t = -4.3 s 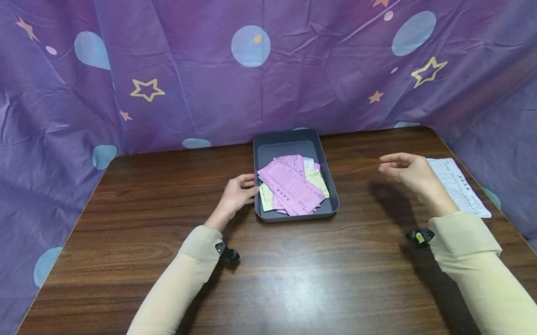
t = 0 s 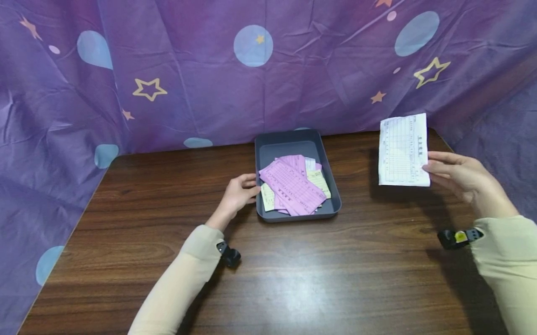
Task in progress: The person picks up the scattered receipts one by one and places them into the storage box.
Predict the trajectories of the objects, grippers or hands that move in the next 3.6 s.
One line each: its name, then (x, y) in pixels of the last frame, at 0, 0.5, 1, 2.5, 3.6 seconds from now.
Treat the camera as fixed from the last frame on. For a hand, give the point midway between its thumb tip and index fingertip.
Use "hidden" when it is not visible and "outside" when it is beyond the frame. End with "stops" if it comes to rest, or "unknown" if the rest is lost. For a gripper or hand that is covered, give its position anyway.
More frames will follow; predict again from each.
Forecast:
white paper receipt: hidden (361, 153) (325, 166) (289, 183) (289, 185)

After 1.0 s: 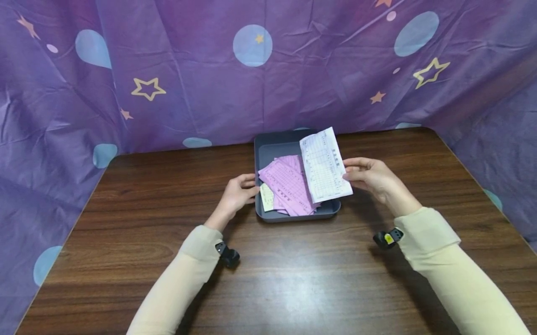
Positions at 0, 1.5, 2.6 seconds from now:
white paper receipt: (325, 167) (288, 183) (288, 185)
right hand: (347, 170) (310, 184) (313, 187)

